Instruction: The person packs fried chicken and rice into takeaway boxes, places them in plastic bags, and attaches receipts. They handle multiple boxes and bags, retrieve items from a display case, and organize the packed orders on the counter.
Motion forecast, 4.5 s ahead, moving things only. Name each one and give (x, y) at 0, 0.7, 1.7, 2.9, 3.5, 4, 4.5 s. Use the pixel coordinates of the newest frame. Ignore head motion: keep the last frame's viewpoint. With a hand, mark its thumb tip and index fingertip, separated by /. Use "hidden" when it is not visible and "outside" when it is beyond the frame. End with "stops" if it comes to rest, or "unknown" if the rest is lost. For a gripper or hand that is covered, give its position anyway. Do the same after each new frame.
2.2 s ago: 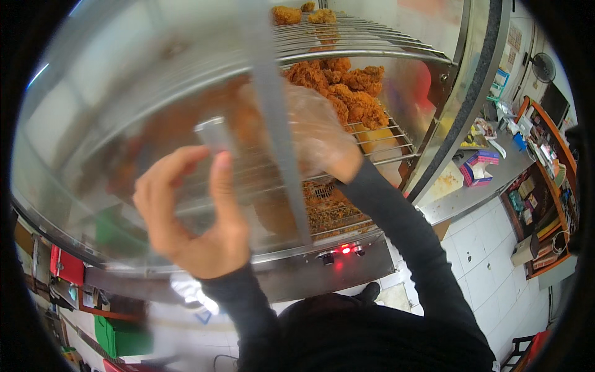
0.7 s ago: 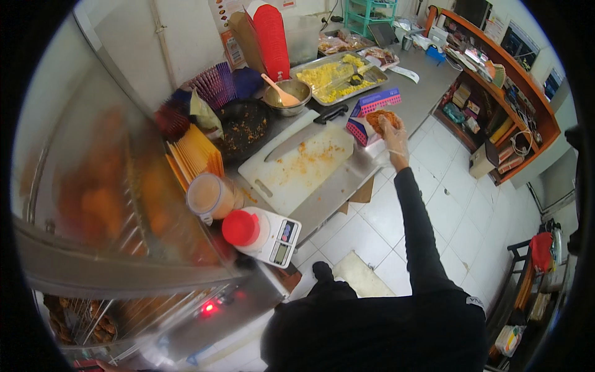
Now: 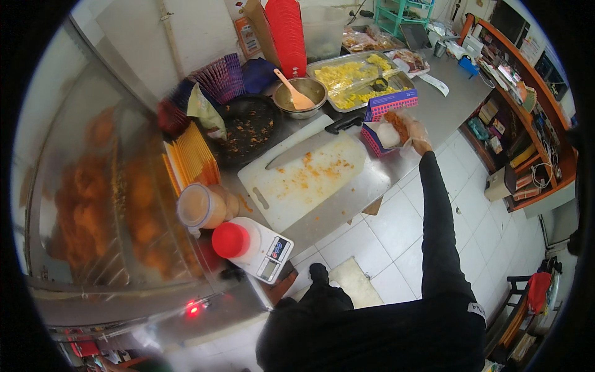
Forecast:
sliding glass door with metal frame: hidden (74, 348) (67, 337) (67, 337) (66, 338) (68, 339) hidden
small fried chicken strips: hidden hidden hidden hidden hidden (125, 315) (135, 306)
left hand: (99, 357)/(89, 369) (113, 353)/(103, 358) (108, 337)/(92, 333) unknown
right hand: (403, 121)/(406, 120) (313, 235)/(311, 229) (106, 286)/(107, 278) (97, 291)/(98, 283) (92, 291)/(94, 285) (115, 293)/(114, 308) (127, 309)/(128, 300)

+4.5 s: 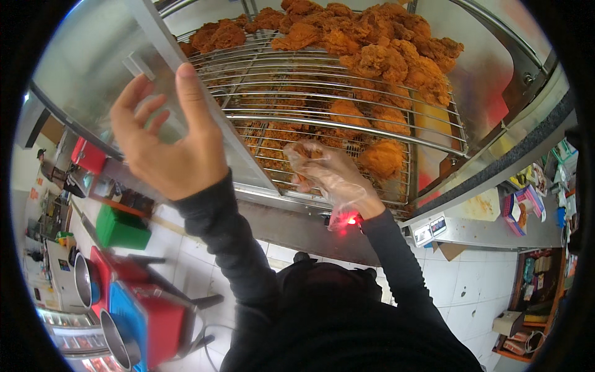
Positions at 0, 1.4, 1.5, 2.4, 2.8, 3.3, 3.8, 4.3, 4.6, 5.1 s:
sliding glass door with metal frame: (125, 88) (125, 88) (125, 88) (233, 143) (335, 135) hidden hidden hidden hidden hidden
small fried chicken strips: (307, 167) (226, 114) (221, 111) (405, 269) (521, 212) hidden hidden hidden hidden hidden
left hand: (190, 65)/(149, 80) (135, 96)/(112, 99) (135, 95)/(112, 99) (139, 90)/(156, 56) (286, 43)/(265, 15) (537, 223)/(539, 170) (498, 224)/(502, 218) (496, 215)/(497, 209) (506, 226)/(507, 221) (506, 225)/(508, 208)
right hand: (297, 161)/(291, 155) (211, 110)/(214, 104) (226, 108)/(221, 107) (455, 264)/(414, 259) (519, 208)/(518, 205) (507, 207)/(507, 204) (506, 209)/(506, 206) (508, 215)/(508, 213) (511, 220)/(514, 213) (515, 219)/(515, 214)

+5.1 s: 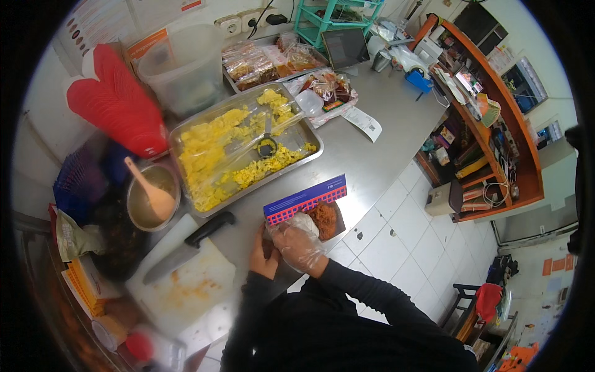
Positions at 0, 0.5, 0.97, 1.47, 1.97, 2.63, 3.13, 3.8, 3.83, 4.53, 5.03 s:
pink and purple takeaway box with rice: (307, 214) (338, 176) (348, 167) (346, 167) (346, 167) (330, 166) (320, 182) (326, 183) (326, 182) (341, 160) (341, 160)
green and orange sauce sachet: (332, 105) (332, 105) (332, 105) (332, 105) (332, 105) (332, 105) (332, 105) (347, 106) (353, 108) (334, 156) (334, 156)
left hand: (277, 249)/(263, 224) (318, 213)/(299, 195) (334, 203)/(315, 198) (338, 201)/(320, 197) (333, 201)/(320, 193) (323, 201)/(310, 196) (322, 200)/(304, 202) (321, 201)/(305, 203) (321, 201)/(305, 202) (359, 174)/(354, 172) (351, 188)/(349, 188)
right hand: (280, 239)/(276, 228) (349, 100)/(344, 109) (164, 53)/(163, 47) (172, 75)/(169, 69) unknown

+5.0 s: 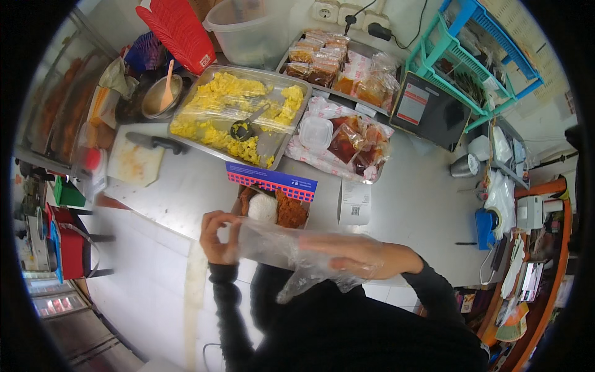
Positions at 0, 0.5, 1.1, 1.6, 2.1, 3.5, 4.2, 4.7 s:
green and yellow bag of sachets: hidden hidden hidden hidden hidden (347, 280) (447, 310) (464, 298)
left hand: (237, 222)/(234, 219) (238, 232)/(232, 230) (240, 224)/(232, 224) (319, 322)/(309, 316) (338, 316)/(323, 318) (341, 309)/(338, 306) (447, 307)/(447, 306) (457, 290)/(459, 286)
right hand: (330, 269)/(300, 241) (271, 68)/(276, 51) (331, 143)/(335, 154) (360, 316)/(373, 300) (385, 266)/(386, 266) (359, 278)/(360, 279) (449, 317)/(445, 317) (474, 304)/(470, 305)

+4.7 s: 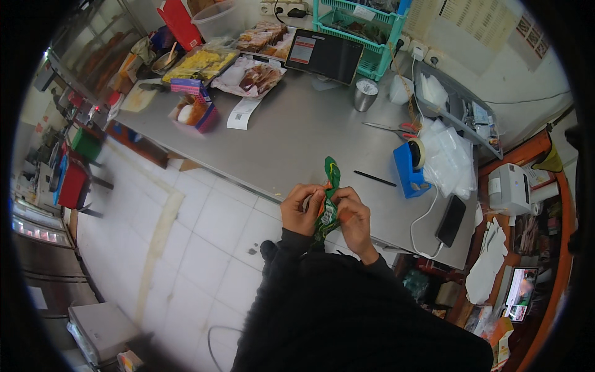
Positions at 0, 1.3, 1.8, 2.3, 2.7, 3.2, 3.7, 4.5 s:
large fried chicken piece: (198, 112) (198, 112) (198, 112) (198, 112) (198, 112) (198, 112) (198, 112) (216, 138)
small fried chicken strips: (179, 110) (179, 110) (179, 110) (179, 110) (179, 110) (179, 110) (179, 110) (187, 139)
pink and purple takeaway box with rice: (192, 108) (192, 108) (192, 108) (192, 108) (192, 108) (192, 108) (198, 124) (205, 138)
green and yellow bag of sachets: (327, 205) (326, 189) (259, 156) (200, 139) (171, 148) (174, 133) (267, 37) (282, 31)
green and orange sauce sachet: hidden hidden hidden (196, 103) (182, 95) hidden hidden hidden
left hand: (320, 194)/(322, 188) (346, 210)/(326, 166) (264, 159)/(244, 133) (203, 144)/(184, 127) (178, 149)/(165, 137) (184, 145)/(183, 130) (180, 125)/(176, 118) (187, 149)/(185, 145)
right hand: (338, 210)/(336, 215) (352, 165)/(353, 173) (258, 147)/(257, 139) (204, 94)/(206, 96) (188, 96)/(189, 95) (178, 115)/(167, 109) (267, 31)/(272, 24) (254, 123)/(261, 127)

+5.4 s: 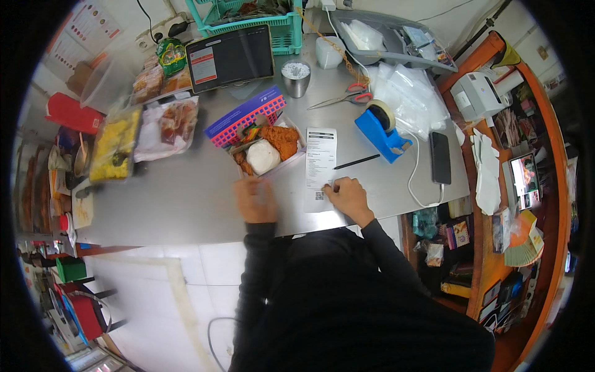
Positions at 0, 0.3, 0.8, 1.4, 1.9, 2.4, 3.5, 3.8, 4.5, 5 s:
long receipt with QR code: (320, 168) (330, 169) (344, 168) stops
black pen: (357, 162) (352, 165) (365, 157) (352, 177) (361, 186) (349, 177) (351, 151) (351, 151) (351, 151) hidden
small printed paper slip: hidden hidden hidden hidden hidden hidden (465, 99) (465, 99) (461, 94) (388, 154)
left hand: (266, 184)/(257, 179) (328, 195)/(321, 172) (335, 193)/(326, 161) (335, 195)/(332, 160) (336, 195)/(332, 160) (341, 190)/(332, 163) (344, 197)/(327, 164) (346, 186)/(328, 159) (365, 170)/(374, 152) (361, 158)/(364, 151)
right hand: (325, 189)/(335, 194) (348, 168)/(354, 163) (365, 158)/(355, 151) (344, 176)/(344, 175) (350, 187)/(349, 185) (348, 153)/(334, 143) (278, 72)/(267, 71) (452, 84)/(448, 80) (465, 84)/(461, 89) (393, 156)/(387, 145)

